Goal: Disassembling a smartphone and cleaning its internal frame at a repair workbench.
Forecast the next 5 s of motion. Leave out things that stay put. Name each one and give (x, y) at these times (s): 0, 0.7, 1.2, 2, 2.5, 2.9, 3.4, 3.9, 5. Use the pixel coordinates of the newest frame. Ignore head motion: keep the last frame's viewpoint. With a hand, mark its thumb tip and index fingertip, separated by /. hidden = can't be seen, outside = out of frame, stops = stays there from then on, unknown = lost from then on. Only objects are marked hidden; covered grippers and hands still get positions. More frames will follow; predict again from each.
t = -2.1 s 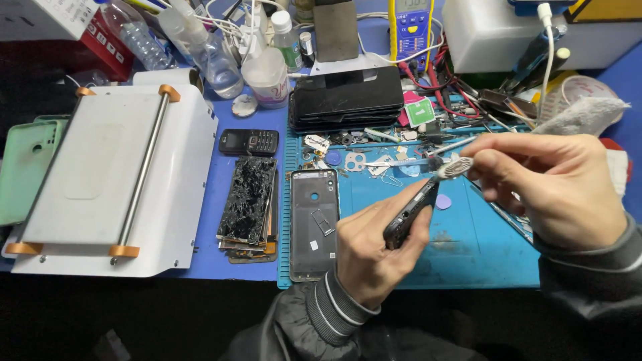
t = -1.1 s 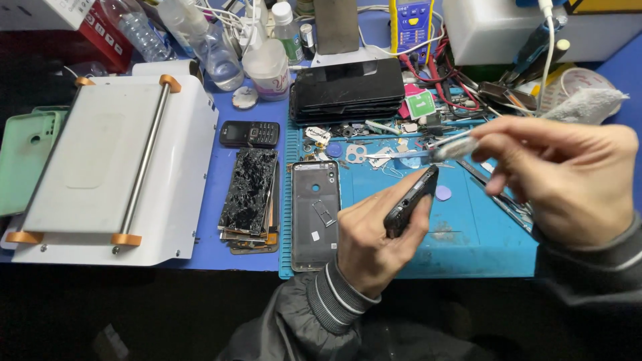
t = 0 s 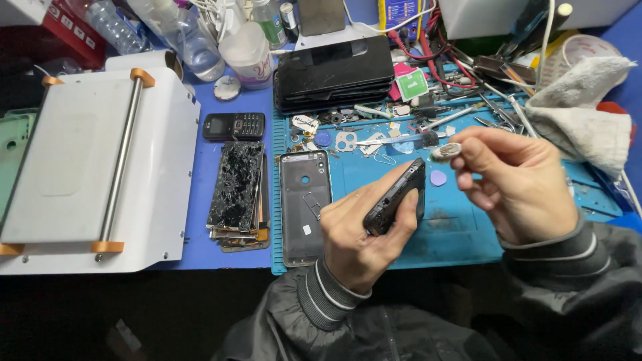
black smartphone without back cover: (396, 198) (391, 209) (397, 211) (391, 198) (395, 207) (393, 200) (395, 197) (386, 202) (400, 226)
small toothbrush head: (447, 150) (419, 175) (433, 171) (475, 142) (424, 171) (431, 160) (444, 146) (411, 172) (420, 158)
right hand: (470, 143)/(458, 136) (452, 166)/(442, 155) (459, 161)/(453, 150) (501, 129)/(497, 120) (450, 166)/(442, 157) (449, 162)/(440, 151) (464, 147)/(460, 135) (440, 164)/(439, 151) (432, 164)/(427, 155)

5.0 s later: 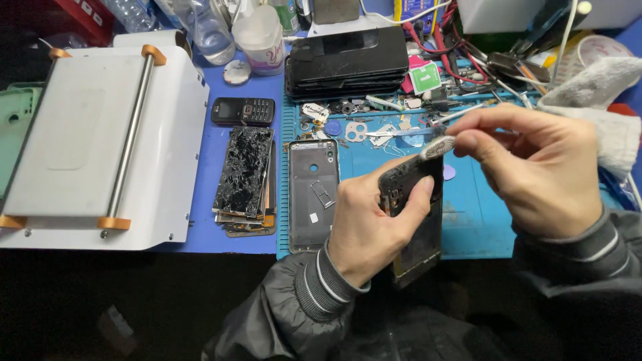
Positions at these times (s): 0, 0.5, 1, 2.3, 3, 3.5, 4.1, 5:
black smartphone without back cover: (415, 216) (420, 217) (419, 220) (429, 191) (427, 205) (426, 212) (428, 211) (442, 211)
small toothbrush head: (437, 147) (400, 181) (393, 192) (481, 157) (491, 187) (482, 182) (452, 200) (554, 158)
left hand: (427, 187)/(430, 164) (434, 186)/(439, 153) (426, 193)/(432, 174) (402, 205)/(387, 133) (402, 233)/(407, 189) (405, 237)/(417, 201) (412, 235)/(427, 200) (415, 237)/(430, 203)
right hand: (450, 154)/(445, 144) (441, 163)/(435, 152) (428, 178)/(421, 164) (504, 158)/(503, 148) (511, 187)/(509, 178) (492, 180)/(489, 171) (487, 193)/(482, 181) (563, 154)/(558, 148)

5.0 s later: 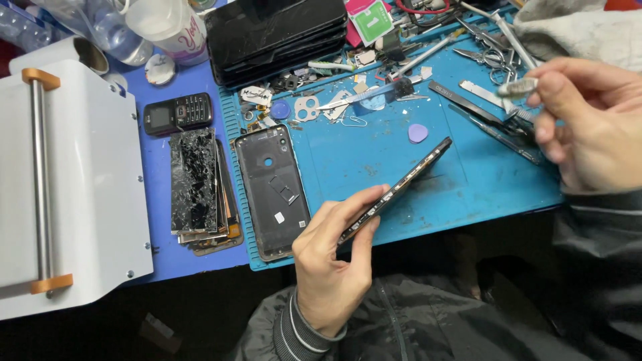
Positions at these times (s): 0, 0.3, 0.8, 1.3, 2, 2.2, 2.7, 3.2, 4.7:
black smartphone without back cover: (397, 190) (389, 191) (398, 188) (388, 191) (389, 200) (382, 204) (393, 182) (394, 188) (366, 199)
small toothbrush head: (519, 88) (445, 143) (464, 125) (444, 142) (426, 162) (426, 160) (361, 220) (367, 182) (415, 139)
left hand: (375, 224)/(380, 187) (375, 224)/(379, 186) (375, 224)/(379, 185) (375, 222)/(379, 184) (374, 229)/(375, 191) (374, 227)/(373, 193) (366, 237)/(372, 192) (368, 232)/(370, 202) (353, 223)/(351, 196)
right hand: (528, 81)/(522, 73) (477, 121)/(463, 115) (481, 119)/(469, 112) (471, 128)/(460, 122) (443, 162)/(436, 152) (437, 168)/(429, 155) (393, 213)/(382, 201) (411, 199)/(397, 188) (434, 125)/(424, 123)

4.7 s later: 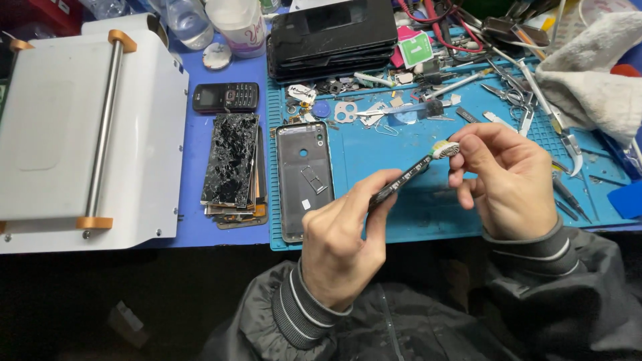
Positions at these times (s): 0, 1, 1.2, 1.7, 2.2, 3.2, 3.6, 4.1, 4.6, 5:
black smartphone without back cover: (403, 180) (425, 167) (427, 172) (424, 166) (424, 163) (414, 176) (413, 149) (428, 143) (428, 150) (426, 153)
small toothbrush head: (445, 149) (406, 194) (428, 179) (425, 176) (427, 174) (503, 152) (478, 121) (511, 84) (471, 116) (477, 115)
left hand: (386, 203)/(393, 174) (399, 208)/(408, 169) (404, 208)/(413, 172) (404, 206)/(410, 170) (402, 205)/(409, 169) (413, 194)/(417, 140) (424, 162)/(430, 119) (435, 164)/(446, 110) (433, 168)/(448, 114) (430, 169)/(444, 112)
right hand: (464, 139)/(455, 138) (440, 172)/(432, 168) (447, 166)/(439, 162) (447, 167)/(436, 161) (446, 161)/(435, 158) (534, 141)/(525, 139) (506, 104)/(495, 99) (533, 62)/(522, 66) (494, 105)/(487, 96) (494, 109)/(489, 99)

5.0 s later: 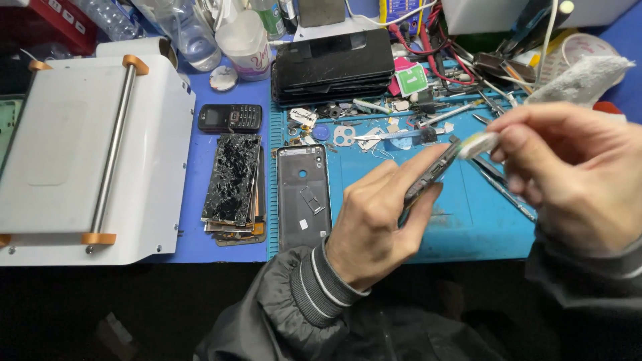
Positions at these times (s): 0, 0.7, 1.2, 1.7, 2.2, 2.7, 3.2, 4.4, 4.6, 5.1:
black smartphone without back cover: (428, 180) (430, 181) (423, 193) (429, 185) (434, 179) (440, 182) (447, 210) (449, 188) (437, 192) (417, 195)
small toothbrush head: (478, 144) (478, 134) (451, 163) (424, 196) (504, 124) (489, 145) (516, 150) (488, 141) (529, 104) (451, 169)
left hand: (432, 196)/(446, 143) (434, 194)/(447, 144) (433, 200)/(448, 146) (430, 201)/(450, 150) (435, 199)/(448, 149) (436, 207)/(456, 154) (443, 219)/(461, 171) (443, 207)/(461, 165) (442, 203)/(458, 161) (430, 204)/(444, 158)
right hand: (495, 140)/(489, 130) (488, 139)/(483, 130) (481, 150)/(474, 140) (474, 164)/(464, 151) (535, 111)/(529, 106) (497, 156)/(488, 148) (552, 136)/(541, 127) (503, 148)/(495, 138) (545, 113)/(542, 104) (481, 159)/(473, 146)

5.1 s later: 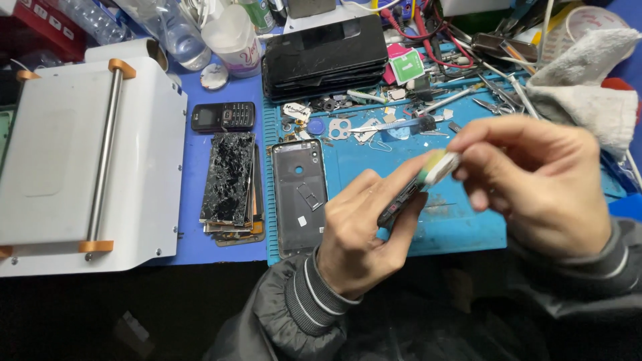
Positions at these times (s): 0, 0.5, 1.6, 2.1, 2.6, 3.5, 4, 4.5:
black smartphone without back cover: (404, 198) (397, 198) (394, 209) (392, 207) (390, 210) (379, 193) (377, 183) (377, 185)
small toothbrush head: (439, 167) (439, 165) (433, 166) (435, 168) (424, 181) (419, 133) (372, 186) (396, 151)
left hand: (418, 205)/(429, 159) (412, 206)/(419, 160) (406, 211)/(414, 176) (409, 210)/(412, 172) (408, 212)/(410, 169) (375, 177)/(371, 141) (385, 185)/(374, 140) (387, 186)/(374, 138)
right hand: (469, 156)/(461, 143) (460, 151)/(442, 149) (455, 160)/(437, 154) (457, 158)/(438, 154) (456, 161)/(439, 156) (441, 136)/(438, 121) (412, 154)/(405, 138) (414, 155)/(406, 142)

